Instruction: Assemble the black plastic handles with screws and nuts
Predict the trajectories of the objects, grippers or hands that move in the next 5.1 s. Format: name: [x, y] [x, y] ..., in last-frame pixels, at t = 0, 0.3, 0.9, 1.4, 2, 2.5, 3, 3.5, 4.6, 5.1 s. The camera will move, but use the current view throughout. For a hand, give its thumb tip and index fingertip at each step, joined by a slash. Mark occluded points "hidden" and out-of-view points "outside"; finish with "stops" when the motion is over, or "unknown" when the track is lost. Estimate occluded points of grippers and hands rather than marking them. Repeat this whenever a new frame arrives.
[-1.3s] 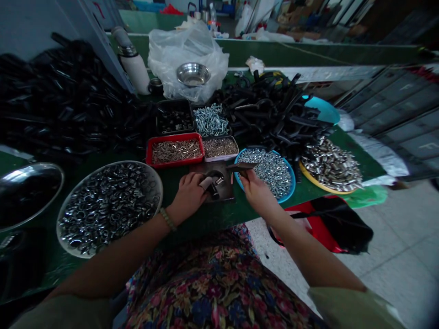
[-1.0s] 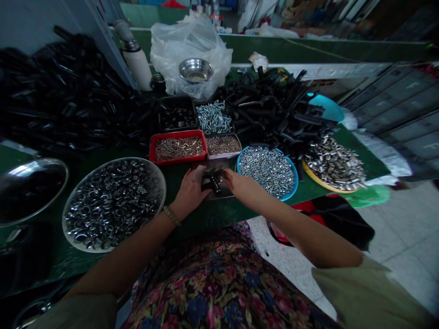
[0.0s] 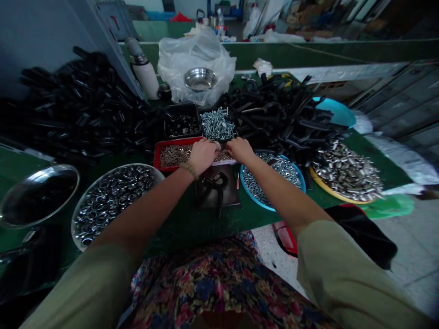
wooden-handled hammer: [276, 174] [276, 174] [276, 174] [276, 174] [275, 184] [267, 180] [236, 172] [232, 179] [254, 183] [251, 185]
left hand: [219, 156]/[217, 156] [225, 149]/[225, 150] [222, 145]/[226, 145] [211, 180]/[212, 180] [214, 189]/[214, 188] [213, 198]/[215, 191] [213, 198]/[216, 187] [211, 195]/[210, 187] [220, 152]/[223, 154] [217, 185]/[220, 183]
right hand: [227, 152]/[228, 150] [231, 150]/[230, 150] [222, 174]/[219, 173] [222, 178]/[217, 176] [258, 181]/[252, 176] [266, 186]/[263, 177] [235, 182]/[230, 169] [236, 190]/[230, 175] [254, 191]/[250, 180] [253, 192]/[248, 181]

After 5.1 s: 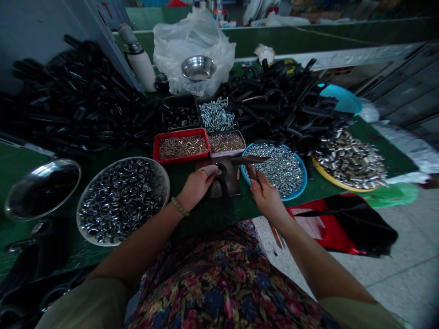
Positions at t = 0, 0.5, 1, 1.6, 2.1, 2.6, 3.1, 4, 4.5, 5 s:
wooden-handled hammer: [252, 173] [251, 175] [240, 175] [263, 166] [283, 180] stops
black plastic handle assembly: [219, 176] [219, 176] [215, 179] [209, 180] [209, 180] [215, 181] [219, 180] [103, 219] [18, 247] [30, 241]
silver bolt: hidden hidden hidden hidden hidden hidden hidden hidden [215, 118] [226, 177]
left hand: [217, 175]/[220, 172] [218, 178]/[218, 176] [210, 193]/[209, 176] [158, 186]/[162, 175] [67, 166]/[63, 172] [188, 177]/[188, 172] [199, 181]/[199, 170] unknown
right hand: [253, 181]/[248, 170] [251, 185]/[247, 173] [239, 187]/[233, 170] [255, 180]/[254, 166] [221, 187]/[230, 189] [227, 179]/[231, 195] [230, 180]/[229, 191] [207, 116]/[213, 122] [213, 123]/[212, 122] [225, 180]/[222, 177]

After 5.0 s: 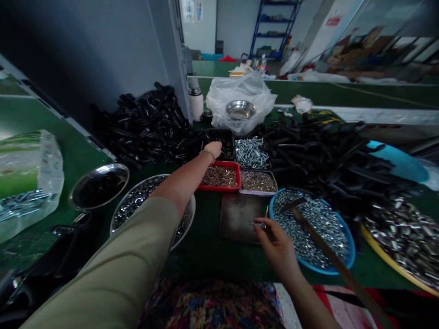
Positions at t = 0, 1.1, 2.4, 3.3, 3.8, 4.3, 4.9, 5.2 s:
silver bolt: [258, 224] [252, 226] [233, 233] [312, 256] [270, 237] [258, 245] [256, 231] [256, 228]
small black cap: hidden [245, 217] [236, 246] [310, 262] [273, 251] [266, 254] [265, 243] [265, 239]
left hand: [224, 152]/[222, 149] [246, 218]/[248, 213] [200, 207]/[200, 206] [293, 230]/[295, 232] [272, 228]/[266, 224] [254, 242]/[255, 241] [244, 225]/[254, 215] [176, 168]/[177, 160]
right hand: [257, 227]/[253, 222] [248, 228]/[246, 221] [239, 252]/[231, 245] [320, 264]/[315, 252] [276, 256]/[270, 243] [267, 256]/[260, 246] [266, 246]/[262, 236] [268, 242]/[264, 232]

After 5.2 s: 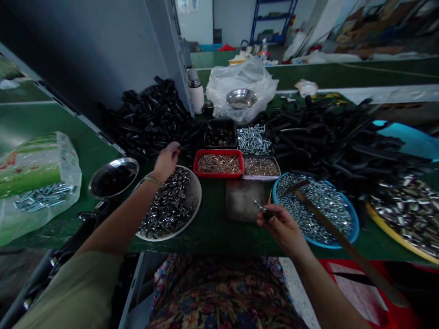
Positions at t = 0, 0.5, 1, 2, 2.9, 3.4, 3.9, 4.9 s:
black plastic handle body: hidden [177, 155] [236, 191] [250, 221] [247, 215] [247, 201] stops
silver bolt: [259, 206] [256, 202] [257, 206] [260, 233] hidden hidden hidden hidden
small black cap: [268, 215] [260, 212] [261, 218] [268, 240] hidden hidden hidden hidden
left hand: [181, 157]/[182, 149] [183, 143]/[185, 142] [243, 194]/[239, 181] [259, 235]/[259, 212] [252, 223]/[246, 191] [248, 211]/[256, 201] [248, 210]/[251, 194] [249, 210]/[249, 192]
right hand: [271, 217]/[267, 209] [263, 217]/[256, 208] [271, 228]/[254, 213] [270, 241]/[264, 233] [256, 225]/[262, 222] [229, 161]/[228, 163] [241, 168]/[239, 167] [253, 194]/[255, 196]

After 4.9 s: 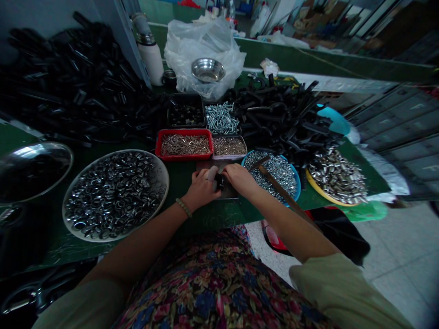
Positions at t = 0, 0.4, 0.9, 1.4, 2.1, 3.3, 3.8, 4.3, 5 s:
wooden-handled hammer: [277, 186] [268, 180] [245, 169] [279, 178] [288, 189] stops
black plastic handle body: [219, 181] [219, 181] [218, 182] [216, 167] [212, 166] [208, 172] [226, 177] [218, 178] [228, 172]
silver metal sleeve nut: hidden hidden hidden hidden hidden [344, 171] [244, 175] [231, 177] [223, 168]
left hand: [219, 189]/[219, 171] [219, 189]/[219, 171] [218, 188]/[218, 172] [221, 163]/[224, 164] [229, 169]/[214, 153] [223, 175]/[212, 158] [242, 182]/[231, 154] [234, 183]/[226, 155] [242, 178]/[242, 172]
right hand: [222, 173]/[225, 175] [251, 171]/[256, 161] [240, 176]/[233, 167] [273, 174]/[274, 169] unknown

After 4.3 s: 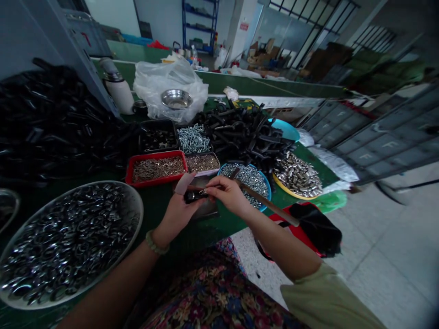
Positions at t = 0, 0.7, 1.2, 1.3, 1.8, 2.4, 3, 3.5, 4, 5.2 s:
wooden-handled hammer: [254, 194] [254, 194] [254, 194] [254, 194] [254, 194] [254, 194] [254, 194] [254, 194] [254, 194] [223, 190]
black plastic handle body: [193, 196] [202, 188] [192, 197] [193, 203] [190, 206] [192, 210] [179, 198] [183, 211] [183, 211] [187, 208]
black plastic curved lever: hidden hidden [270, 139] [245, 166] [224, 221] [213, 228] [193, 190] [187, 194] [187, 194] [191, 192]
silver metal sleeve nut: [204, 192] [196, 185] [190, 181] [192, 185] [200, 194] [198, 199] [191, 194] [198, 199] stops
left hand: [206, 198]/[195, 173] [212, 191]/[212, 186] [196, 184]/[194, 187] [197, 188]/[196, 192] [197, 202]/[196, 199] [199, 206]/[198, 202] [182, 205]/[186, 190] [166, 159]/[167, 159] [172, 165]/[177, 160] [187, 211]/[191, 200]
right hand: [205, 190]/[208, 188] [215, 178]/[213, 177] [253, 148]/[258, 142] [236, 165]/[241, 160] [202, 188]/[208, 203] [201, 195]/[203, 209] [178, 167]/[179, 170] [175, 162]/[175, 160] [203, 190]/[203, 192] [225, 193]/[220, 186]

